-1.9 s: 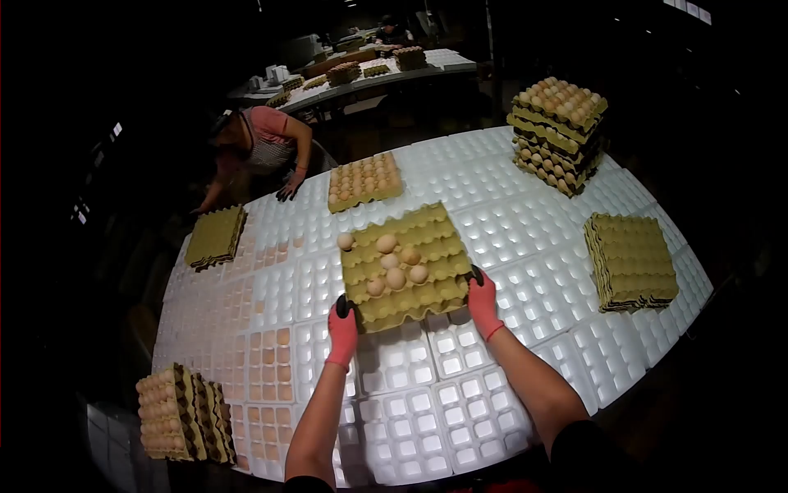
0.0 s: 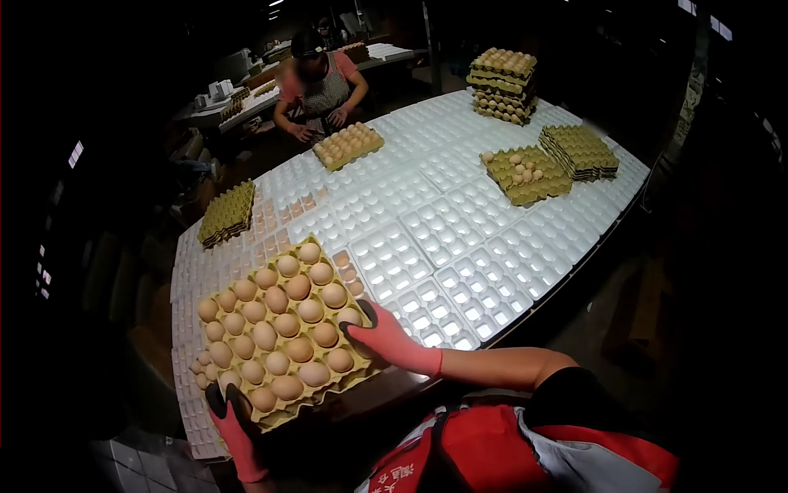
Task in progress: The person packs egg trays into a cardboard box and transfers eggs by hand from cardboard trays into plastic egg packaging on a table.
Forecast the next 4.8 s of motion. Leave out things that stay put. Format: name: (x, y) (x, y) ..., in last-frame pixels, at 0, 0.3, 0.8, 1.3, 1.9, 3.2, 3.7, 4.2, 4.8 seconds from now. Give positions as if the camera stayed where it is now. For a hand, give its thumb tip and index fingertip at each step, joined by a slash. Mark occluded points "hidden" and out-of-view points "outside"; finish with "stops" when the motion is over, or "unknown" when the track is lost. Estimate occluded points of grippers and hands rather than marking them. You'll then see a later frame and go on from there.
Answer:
green cardboard egg tray: (283, 330) (472, 272) (512, 256) stops
handful of brown eggs: hidden hidden (494, 278) (479, 282) (420, 315) hidden hidden hidden hidden
handful of brown eggs: hidden hidden hidden hidden hidden (470, 242) (384, 288) (376, 267) hidden
left hand: (235, 392)/(229, 388) (433, 309)/(418, 306) (500, 305)/(498, 288) (487, 278)/(484, 273) (427, 311)/(412, 304) (477, 250)/(464, 244) (390, 292)/(377, 286) (377, 273)/(373, 263) (530, 286)/(523, 269)
right hand: (349, 326)/(350, 306) (526, 250)/(526, 259) (528, 285)/(521, 268) (508, 280)/(502, 269) (427, 291)/(425, 279) (486, 236)/(479, 225) (413, 277)/(400, 262) (413, 256)/(405, 246) (523, 195)/(516, 194)

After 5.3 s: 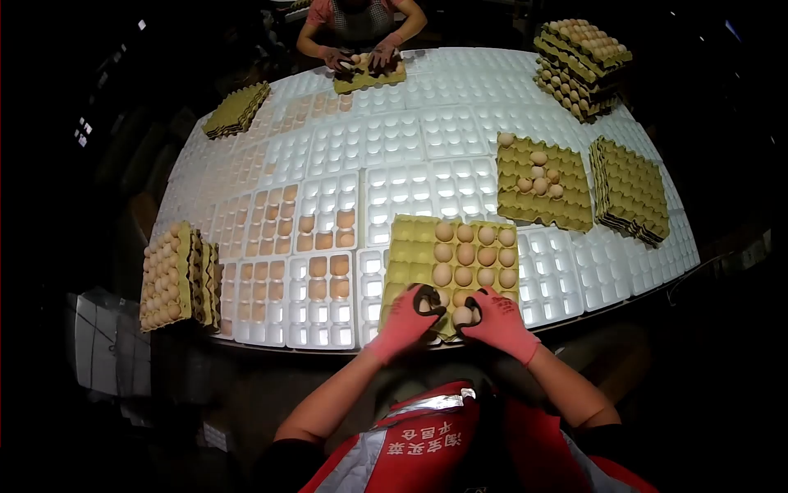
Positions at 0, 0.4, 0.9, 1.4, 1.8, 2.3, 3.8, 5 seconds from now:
handful of brown eggs: (464, 316) (366, 306) hidden hidden hidden hidden hidden hidden
handful of brown eggs: (426, 304) (317, 315) (290, 327) hidden hidden hidden hidden hidden
handful of brown eggs: hidden hidden hidden hidden hidden (429, 262) (284, 339) hidden
handful of brown eggs: hidden hidden hidden hidden hidden (491, 269) (303, 326) hidden
left hand: (431, 308)/(434, 295) (325, 305)/(334, 306) (294, 323)/(293, 311) (314, 246)/(304, 228) (344, 239)/(340, 226) (432, 266)/(433, 255) (288, 350)/(278, 336) (367, 339)/(367, 318)
right hand: (467, 319)/(471, 306) (366, 314)/(365, 292) (290, 272)/(285, 255) (363, 301)/(357, 282) (465, 293)/(464, 269) (477, 283)/(478, 266) (309, 341)/(294, 321) (479, 340)/(482, 320)

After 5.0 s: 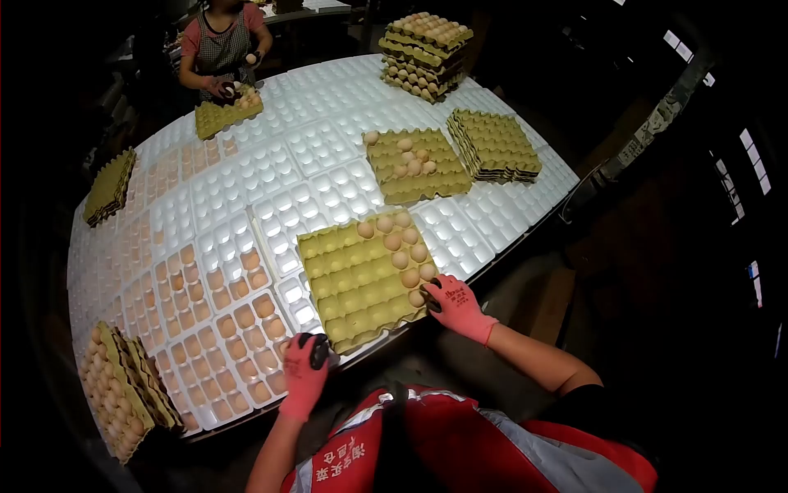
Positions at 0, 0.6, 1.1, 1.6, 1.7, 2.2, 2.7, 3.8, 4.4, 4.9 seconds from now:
handful of brown eggs: hidden (416, 274) (391, 260) (337, 300) (281, 381) (203, 418) (305, 363) hidden hidden hidden
handful of brown eggs: hidden (433, 268) (434, 239) (396, 264) (332, 341) (282, 383) hidden hidden hidden hidden
handful of brown eggs: hidden hidden hidden hidden hidden hidden hidden hidden (363, 217) (243, 282)
handful of brown eggs: hidden hidden hidden hidden hidden hidden hidden (403, 218) (410, 188) (296, 225)
left hand: (329, 358)/(319, 339) (423, 281)/(418, 275) (406, 264)/(397, 249) (349, 304)/(338, 290) (289, 374)/(287, 360) (211, 427)/(195, 416) (301, 362)/(300, 353) (387, 225)/(386, 225) (360, 220)/(356, 218) (241, 274)/(248, 273)
right hand: (425, 310)/(419, 292) (440, 280)/(434, 255) (437, 246)/(427, 232) (395, 253)/(376, 270) (343, 337)/(327, 326) (290, 384)/(272, 371) (274, 293)/(270, 281) (411, 228)/(406, 208) (408, 201)/(400, 183) (303, 224)/(300, 215)

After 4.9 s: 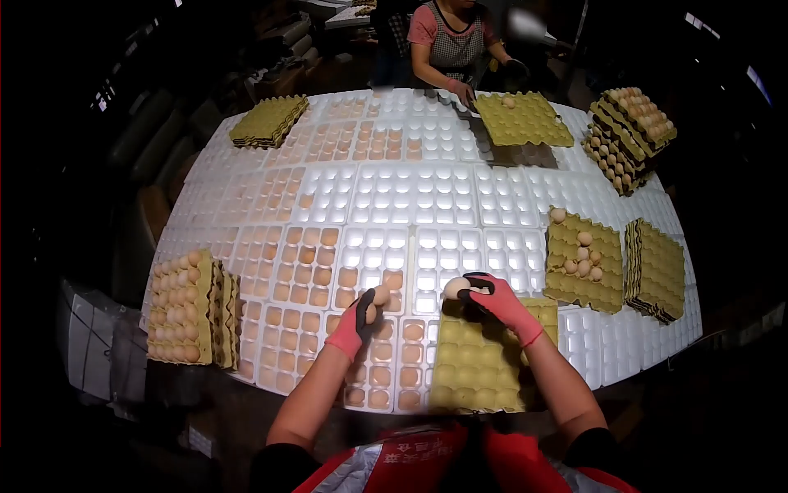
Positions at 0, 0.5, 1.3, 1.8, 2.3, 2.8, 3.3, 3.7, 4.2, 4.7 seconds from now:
green cardboard egg tray: (495, 354) (495, 354) (494, 355) (683, 266) (653, 257) (662, 267) stops
green cardboard egg tray: (177, 307) (177, 307) (177, 307) (177, 307) (177, 307) (177, 307) (179, 314) (186, 303) (309, 345) (311, 345)
handful of brown eggs: (376, 302) (349, 267) hidden hidden hidden hidden hidden hidden hidden hidden
left hand: (378, 296)/(385, 295) (355, 259)/(355, 254) (423, 337)/(420, 315) (597, 359)/(605, 335) (482, 441)/(472, 423) (220, 409)/(210, 402) (166, 351)/(174, 341) (160, 342)/(162, 331) (264, 343)/(264, 334) (330, 401)/(333, 385)
right hand: (466, 294)/(466, 278) (377, 234)/(381, 220) (544, 370)/(556, 375) (702, 304)/(706, 295) (690, 273)/(694, 267) (483, 285)/(471, 272) (175, 263)/(186, 249) (221, 276)/(239, 271) (359, 367)/(371, 357) (355, 397)/(363, 376)

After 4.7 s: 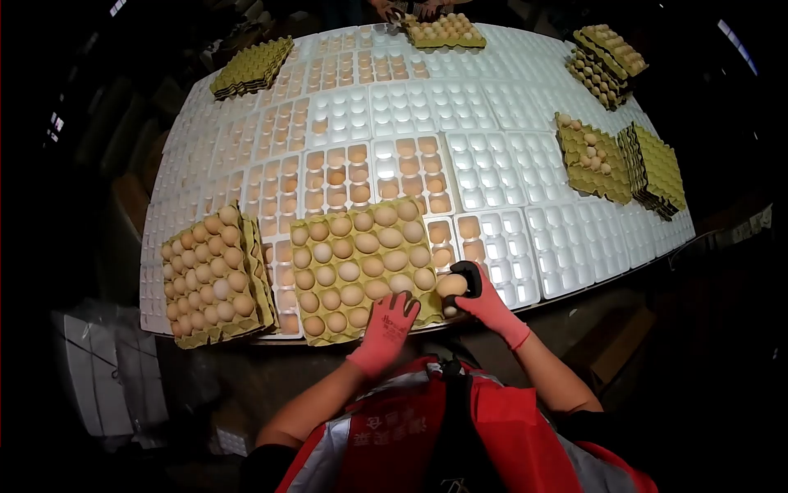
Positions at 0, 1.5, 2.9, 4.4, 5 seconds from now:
handful of brown eggs: (452, 290) (494, 226) hidden hidden hidden
handful of brown eggs: hidden hidden hidden (385, 314) (310, 243)
left hand: (407, 323)/(409, 301) (478, 289)/(476, 271) (363, 179)/(364, 176) (384, 320)/(372, 304) (331, 242)/(325, 233)
right hand: (446, 300)/(448, 275) (500, 242)/(493, 224) (385, 154)/(386, 139) (355, 224)/(350, 214) (339, 130)/(339, 119)

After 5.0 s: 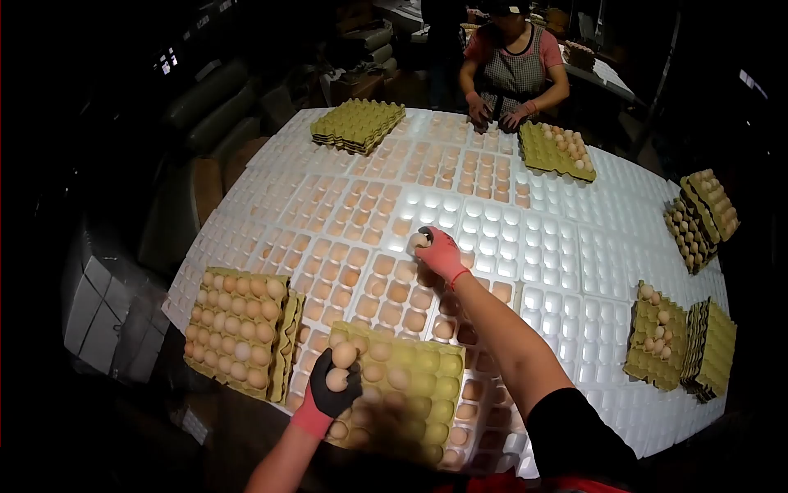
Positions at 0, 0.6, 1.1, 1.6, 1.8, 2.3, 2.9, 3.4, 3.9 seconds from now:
handful of brown eggs: hidden hidden hidden (387, 422) (393, 387) (401, 384) (487, 258) hidden hidden
handful of brown eggs: hidden hidden hidden hidden (332, 427) (327, 413) (361, 384) (435, 309) (514, 256)
left hand: (361, 375)/(359, 363) (432, 230)/(429, 215) (390, 278)/(391, 266) (354, 451)/(361, 437) (335, 434)/(335, 421) (336, 417)/(346, 403) (362, 380)/(371, 376) (437, 300)/(439, 305) (514, 265)/(513, 245)
right hand: (417, 249)/(422, 234) (486, 314)/(490, 291) (495, 324)/(495, 308) (389, 428)/(388, 410) (387, 423)/(395, 404) (399, 394)/(402, 367) (483, 255)/(492, 244) (465, 241)/(470, 227) (561, 295)/(565, 281)

